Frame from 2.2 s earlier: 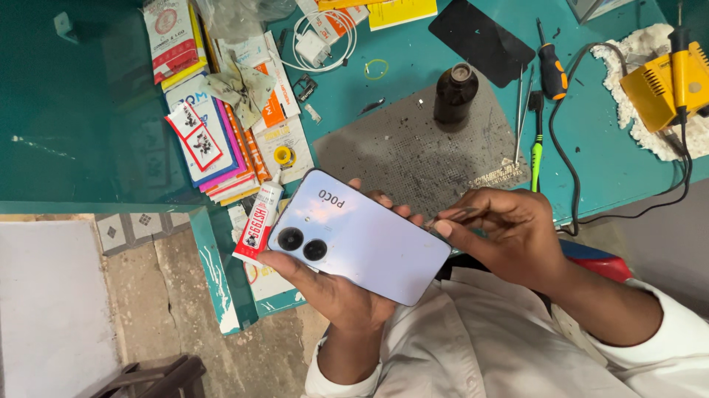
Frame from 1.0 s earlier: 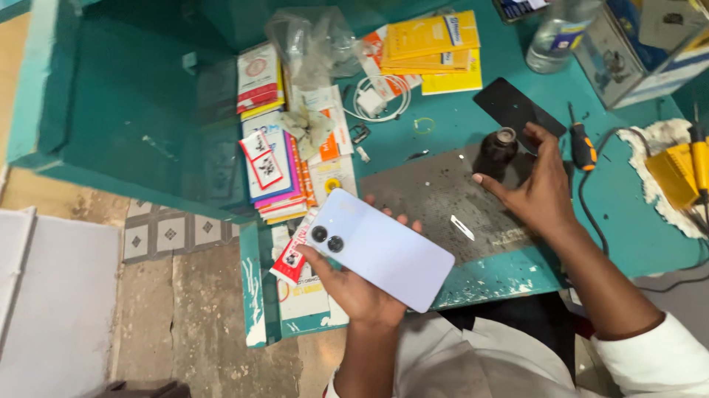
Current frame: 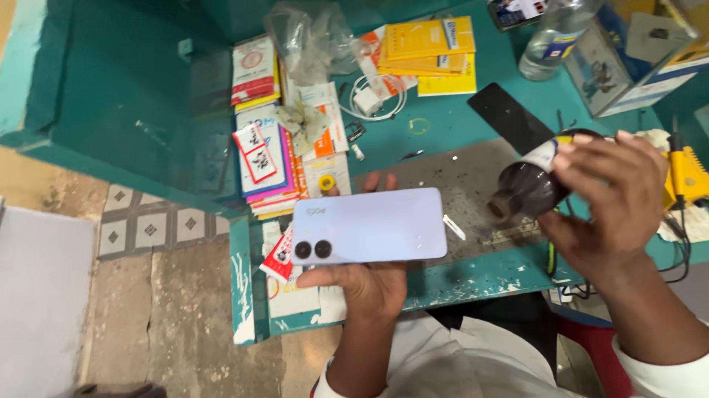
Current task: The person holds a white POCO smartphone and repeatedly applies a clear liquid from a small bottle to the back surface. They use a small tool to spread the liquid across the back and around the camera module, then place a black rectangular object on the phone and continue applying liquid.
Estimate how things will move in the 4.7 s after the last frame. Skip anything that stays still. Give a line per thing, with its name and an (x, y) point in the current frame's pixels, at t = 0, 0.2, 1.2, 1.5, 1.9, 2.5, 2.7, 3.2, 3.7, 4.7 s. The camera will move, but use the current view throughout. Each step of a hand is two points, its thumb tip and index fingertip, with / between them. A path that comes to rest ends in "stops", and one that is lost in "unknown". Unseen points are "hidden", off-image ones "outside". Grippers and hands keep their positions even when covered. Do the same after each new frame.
white POCO smartphone: (369, 227) (367, 226) (367, 226) (366, 228) (367, 229) (370, 232) (371, 233) (374, 237) (375, 238) (366, 260)
dark brown bottle: (543, 177) (542, 201) (531, 206) (528, 207) (526, 209) (531, 202) (533, 186) (538, 167) (528, 168) (486, 165)
left hand: (302, 281)/(335, 185) (301, 281)/(333, 184) (302, 270)/(332, 188) (299, 271)/(332, 189) (298, 272)/(332, 190) (296, 272)/(336, 194) (292, 275)/(336, 194) (292, 276)/(342, 197) (297, 273)/(346, 197) (301, 259)/(361, 222)
right hand: (531, 186)/(557, 164) (540, 215)/(535, 205) (516, 229)/(494, 221) (518, 226)/(494, 217) (514, 231)/(493, 221) (517, 219)/(498, 209) (519, 207)/(502, 196) (528, 182)/(508, 174) (522, 183)/(501, 177) (497, 207)/(502, 201)

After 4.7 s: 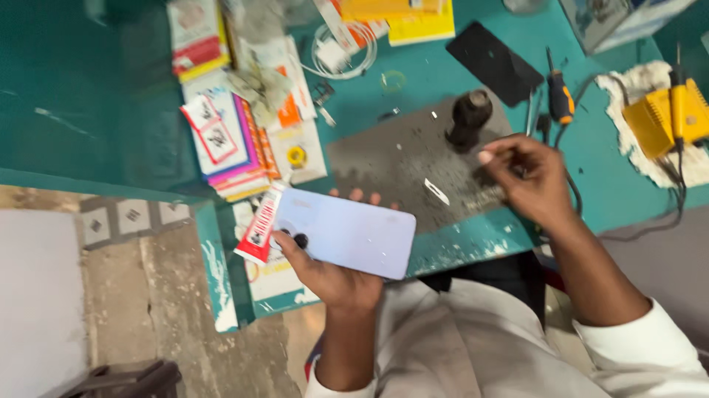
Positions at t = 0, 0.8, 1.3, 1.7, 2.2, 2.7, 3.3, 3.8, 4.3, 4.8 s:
white POCO smartphone: (343, 233) (345, 232) (350, 226) (346, 223) (339, 240) (338, 240) (356, 238) (396, 240) (390, 240) (385, 240)
small thin metal blade: (436, 191) hidden hidden hidden (440, 220) (458, 210) (456, 214) (439, 212) (432, 210) (417, 208)
left hand: (274, 239)/(334, 193) (273, 241)/(334, 190) (269, 242)/(335, 183) (265, 242)/(325, 179) (256, 261)/(314, 187) (256, 263)/(314, 189) (265, 264)/(348, 183) (307, 246)/(394, 188) (308, 254)/(386, 190) (313, 268)/(373, 190)
right hand: (480, 162)/(486, 154) (432, 198)/(438, 192) (440, 196)/(437, 186) (446, 189)/(444, 173) (454, 219)/(453, 208) (448, 220)/(454, 205) (456, 227)/(464, 214) (454, 216)/(468, 210) (439, 224)/(457, 214) (417, 244)/(429, 234)

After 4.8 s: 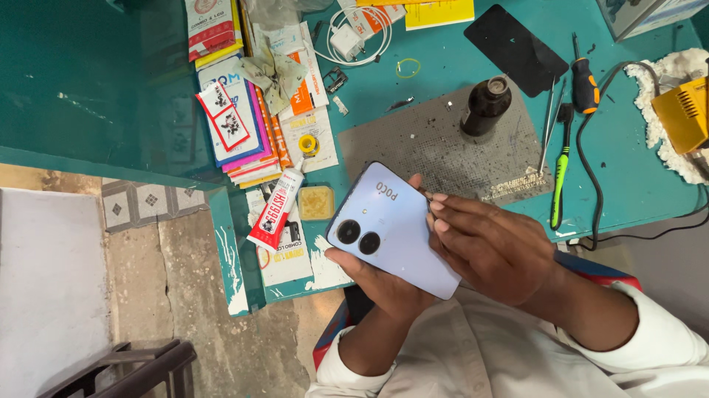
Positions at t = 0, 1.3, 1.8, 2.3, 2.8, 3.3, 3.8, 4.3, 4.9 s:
white POCO smartphone: (397, 230) (414, 231) (411, 223) (421, 229) (407, 220) (390, 215) (385, 218) (407, 223) (399, 225)
dark brown bottle: (485, 107) (485, 107) (485, 107) (485, 107) (485, 107) (485, 107) (543, 83) (508, 77) (456, 116)
small thin metal blade: (430, 198) (465, 189) (454, 205) (466, 220) (460, 239) (440, 212) (426, 206) (458, 223) (454, 224)
left hand: (324, 256)/(386, 180) (329, 216)/(442, 185) (337, 191)/(412, 162) (355, 183)/(437, 171) (333, 182)/(429, 173) (323, 183)/(402, 167) (312, 190)/(385, 161) (323, 182)/(419, 164) (314, 187)/(398, 155)
right hand: (429, 235)/(442, 225) (467, 197)/(477, 197) (467, 211)/(454, 203) (481, 225)/(463, 220) (470, 245)/(457, 239) (472, 136)/(527, 70) (509, 112)/(568, 48) (518, 95)/(496, 105) (462, 127)/(429, 165)

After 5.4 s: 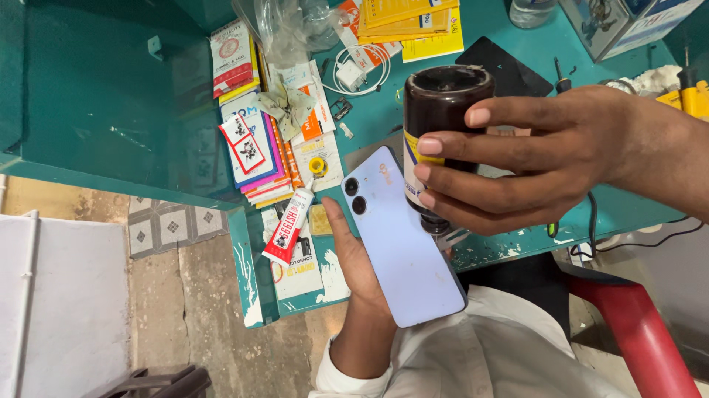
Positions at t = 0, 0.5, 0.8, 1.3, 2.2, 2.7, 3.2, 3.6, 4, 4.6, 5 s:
white POCO smartphone: (403, 237) (388, 239) (382, 237) (387, 232) (404, 243) (391, 236) (396, 238) (383, 231) (380, 228) (372, 224) (355, 228)
dark brown bottle: (445, 144) (462, 118) (491, 119) (482, 122) stops
small thin metal blade: (453, 238) (438, 227) (430, 219) (442, 222) (455, 255) (453, 258) (459, 269) (454, 253) (457, 259) (452, 247) (440, 241)
left hand: (321, 204)/(398, 167) (312, 218)/(393, 190) (312, 221)/(385, 191) (316, 215)/(383, 185) (336, 208)/(425, 199) (318, 212)/(411, 195) (323, 207)/(417, 194) (305, 219)/(391, 184) (301, 213)/(388, 180) (295, 221)/(374, 177) (276, 252)/(340, 183)
right hand: (451, 168)/(422, 189) (467, 143)/(474, 92) (467, 143)/(499, 105) (485, 182)/(482, 167) (465, 258)/(447, 255) (465, 262)/(446, 257) (470, 270)/(457, 268) (467, 259)/(453, 253) (466, 264)/(456, 261) (462, 253)/(449, 250) (448, 247)/(432, 224)

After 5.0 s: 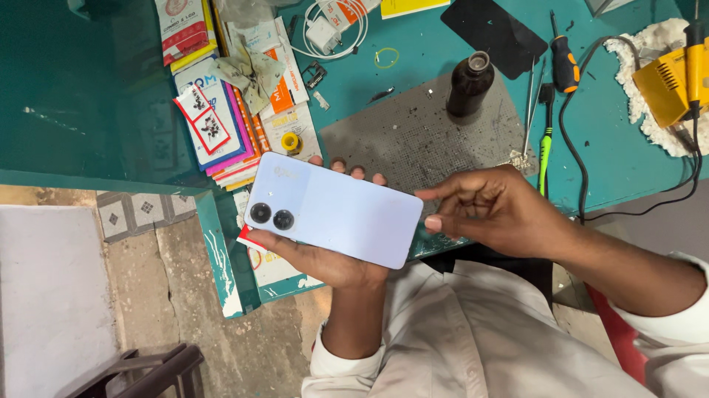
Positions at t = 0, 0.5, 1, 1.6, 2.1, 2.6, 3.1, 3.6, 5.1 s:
white POCO smartphone: (333, 210) (331, 209) (340, 196) (337, 199) (338, 204) (336, 203) (332, 213) (352, 208) (349, 210)
small thin metal blade: (425, 219) (422, 215) (427, 222) (427, 213) (427, 208) (425, 210) (419, 217) (428, 207) (432, 190)
left hand: (248, 240)/(314, 160) (247, 252)/(302, 164) (254, 219)/(328, 147) (255, 237)/(318, 151) (256, 243)/(311, 157) (255, 245)/(307, 155) (258, 260)/(306, 171) (285, 244)/(329, 164) (327, 221)/(348, 173)
right hand: (433, 226)/(417, 201) (429, 222)/(420, 190) (438, 228)/(431, 221) (438, 222)/(432, 216) (438, 212)/(433, 205) (437, 217)/(431, 211) (428, 225)/(425, 220) (436, 218)/(429, 200) (441, 199)/(428, 176)

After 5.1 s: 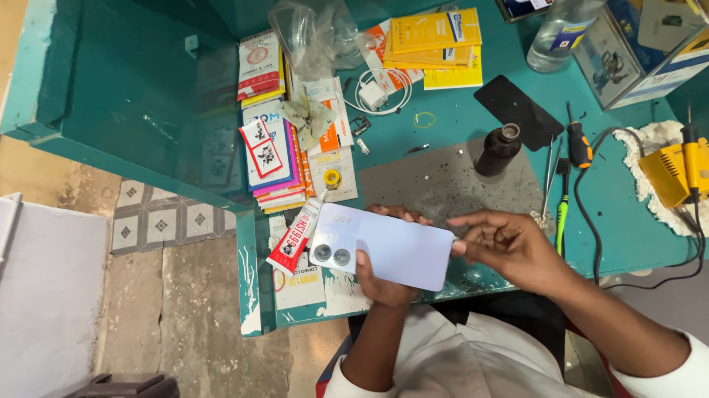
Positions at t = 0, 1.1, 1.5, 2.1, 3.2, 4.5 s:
white POCO smartphone: (381, 247) (342, 274) (353, 267) (359, 265) (363, 262) (391, 248)
small thin metal blade: (456, 240) (464, 208) (464, 208) (464, 208) (464, 208) hidden
black rectangular screen protector sheet: (518, 112) (516, 107) (514, 95) (644, 127) (556, 221) (483, 242)
left hand: (361, 253)/(384, 214) (317, 290)/(342, 240) (333, 280)/(356, 234) (339, 274)/(363, 233) (341, 271)/(367, 229) (368, 248)/(397, 213)
right hand: (463, 250)/(452, 228) (495, 131)/(537, 108) (506, 117)/(542, 72) (635, 153)/(629, 123) (548, 226)/(546, 214) (467, 265)/(462, 204)

